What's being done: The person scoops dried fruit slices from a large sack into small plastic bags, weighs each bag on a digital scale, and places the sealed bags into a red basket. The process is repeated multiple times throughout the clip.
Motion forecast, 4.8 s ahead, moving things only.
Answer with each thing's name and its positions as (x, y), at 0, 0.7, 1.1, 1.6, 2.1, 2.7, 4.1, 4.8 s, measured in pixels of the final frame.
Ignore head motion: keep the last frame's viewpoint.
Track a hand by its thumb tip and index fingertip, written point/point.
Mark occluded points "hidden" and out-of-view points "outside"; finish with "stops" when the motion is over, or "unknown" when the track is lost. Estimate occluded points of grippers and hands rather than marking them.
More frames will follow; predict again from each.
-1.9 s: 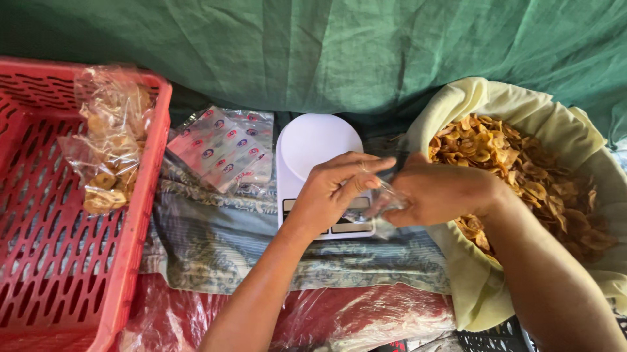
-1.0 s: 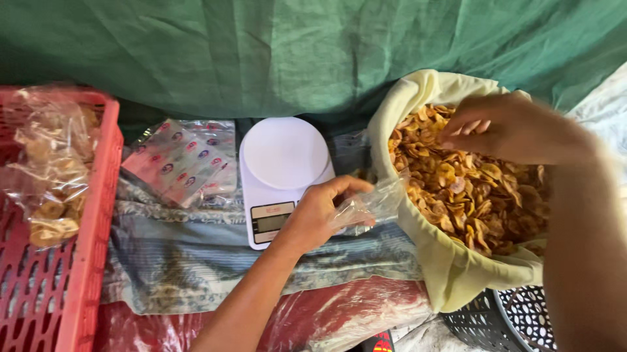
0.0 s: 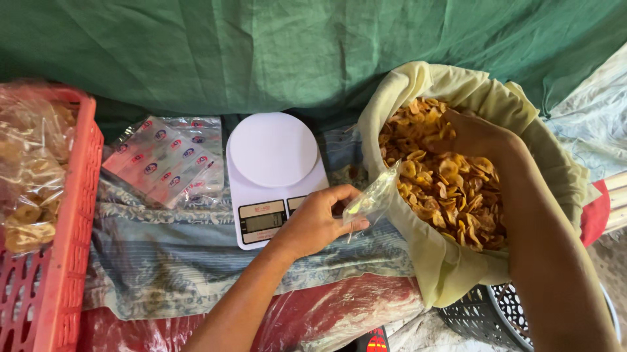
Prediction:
small clear plastic bag: (371, 198) (360, 189) (357, 188) (355, 189) (346, 181) (349, 188) stops
golden dried fruit slice: hidden (431, 150) (429, 135) (369, 142) (357, 126) (357, 165) (369, 160) (355, 176)
left hand: (370, 229)/(365, 207) (364, 218)/(362, 194) (361, 216)/(356, 190) (365, 219)/(365, 201) (340, 176)/(339, 175) (349, 188)/(341, 185) (346, 184)/(342, 178) (339, 174)/(347, 169)
right hand: (431, 150)/(437, 111) (440, 154)/(424, 145) (445, 136)/(439, 125) (379, 143)/(369, 120) (371, 129)/(373, 117) (374, 170)/(374, 158) (382, 170)/(384, 154) (373, 182)/(369, 170)

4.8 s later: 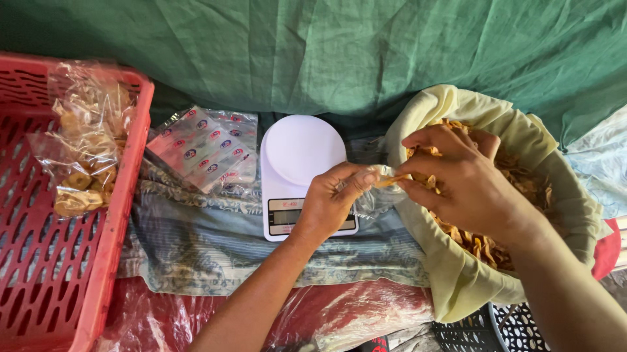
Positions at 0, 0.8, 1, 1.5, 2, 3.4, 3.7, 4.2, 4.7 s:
small clear plastic bag: (375, 192) (376, 193) (372, 184) (373, 173) (377, 174) (388, 176) stops
golden dried fruit slice: (390, 181) (395, 185) (392, 187) (386, 191) (383, 202) (390, 203) (390, 204) (389, 202) (387, 199)
left hand: (372, 178)/(376, 175) (369, 175)/(382, 168) (381, 197)/(379, 150) (372, 213)/(375, 172) (379, 214)/(380, 193) (378, 206)/(380, 198) (379, 212)/(380, 201) (375, 208)/(376, 199) (374, 201)/(375, 196)
right hand: (406, 188)/(404, 176) (394, 204)/(389, 177) (399, 191)/(397, 181) (409, 176)/(408, 167) (408, 193)/(408, 184) (442, 181)/(442, 171) (440, 172)/(440, 163) (446, 193)/(448, 191) (422, 180)/(414, 163)

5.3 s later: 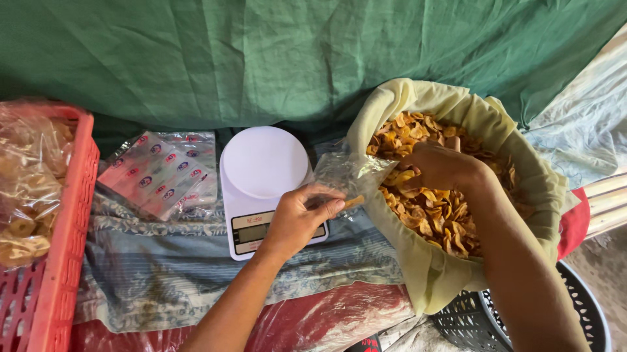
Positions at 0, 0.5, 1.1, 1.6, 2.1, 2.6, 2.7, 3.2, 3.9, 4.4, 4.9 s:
small clear plastic bag: (349, 179) (355, 183) (361, 182) (357, 184) (356, 186) (347, 186) (345, 183) (345, 184) (359, 181) (362, 183) (344, 180)
golden dried fruit slice: (354, 201) (353, 203) (358, 206) (357, 207) (359, 211) (368, 215) (366, 213) (365, 207) (364, 205) (364, 206) hidden
golden dried fruit slice: (404, 176) (413, 156) (410, 155) (383, 159) (366, 170) (344, 204) (343, 202) (342, 203) (341, 205) (340, 204) hidden
golden dried fruit slice: hidden hidden hidden hidden hidden hidden hidden hidden hidden (404, 150) (343, 196)
left hand: (341, 205)/(342, 199) (341, 206)/(342, 199) (344, 208)/(345, 201) (346, 208)/(348, 202) (347, 206)/(354, 196) (347, 217)/(353, 186) (350, 214)/(355, 183) (353, 221)/(355, 200) (352, 217)/(353, 204) (354, 218)/(354, 203) (353, 216)/(354, 187)
right hand: (402, 191)/(402, 169) (422, 161)/(422, 147) (421, 162)/(411, 144) (389, 174)/(379, 150) (376, 178)/(367, 158) (365, 177)/(349, 160) (368, 192)/(356, 176) (369, 189)/(367, 183) (412, 160)/(405, 159) (416, 150)/(420, 134) (377, 189)/(374, 175)

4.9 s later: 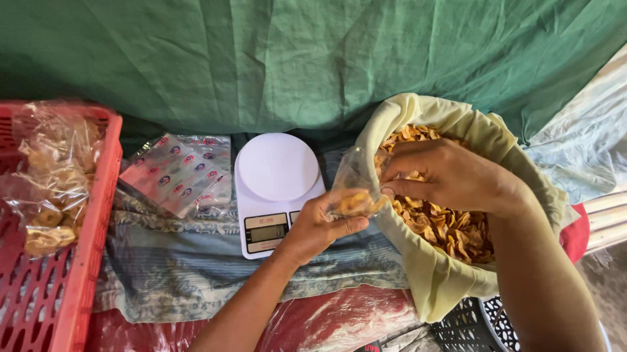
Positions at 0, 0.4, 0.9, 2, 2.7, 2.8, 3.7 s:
small clear plastic bag: (357, 186) (363, 184) (367, 189) (355, 195) (361, 194) (363, 193) (366, 196)
golden dried fruit slice: hidden hidden (432, 139) (349, 213) (341, 212) stops
left hand: (364, 221)/(365, 194) (363, 219)/(362, 207) (363, 221)/(360, 203) (366, 234)/(364, 198) (364, 226)/(365, 206) stops
right hand: (389, 195)/(386, 183) (412, 182)/(411, 170) (452, 144)/(452, 130) (387, 200)/(382, 190) (430, 158)/(425, 153) (409, 180)/(410, 160) (434, 160)/(432, 153)

